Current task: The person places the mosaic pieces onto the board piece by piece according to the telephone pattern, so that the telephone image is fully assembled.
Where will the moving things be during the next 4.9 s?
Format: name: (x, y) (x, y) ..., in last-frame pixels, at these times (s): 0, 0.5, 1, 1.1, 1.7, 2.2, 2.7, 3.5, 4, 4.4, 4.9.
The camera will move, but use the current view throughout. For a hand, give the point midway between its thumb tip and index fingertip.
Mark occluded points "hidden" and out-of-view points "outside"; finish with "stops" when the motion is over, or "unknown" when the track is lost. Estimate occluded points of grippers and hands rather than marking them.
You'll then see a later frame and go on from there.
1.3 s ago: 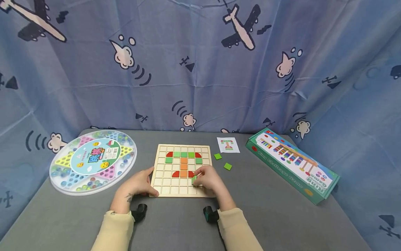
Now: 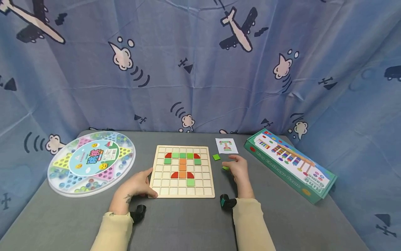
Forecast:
green square mosaic tile: (226, 167) (226, 167) (222, 160) (220, 158) (197, 161) (182, 172) (182, 181) stops
right hand: (232, 159) (234, 169) (231, 162) (228, 160) (205, 162) (190, 172) (190, 181) (219, 150) (225, 154) (224, 156) (224, 159)

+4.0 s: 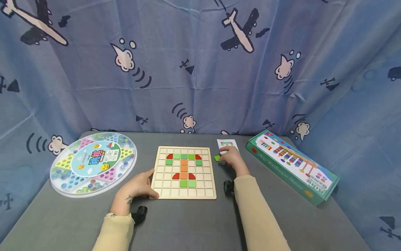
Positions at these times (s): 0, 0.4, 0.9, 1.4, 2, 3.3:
green square mosaic tile: (217, 158) (217, 158) (217, 159) (206, 157) (183, 166) (176, 183)
right hand: (226, 155) (225, 157) (225, 160) (213, 158) (191, 166) (194, 173)

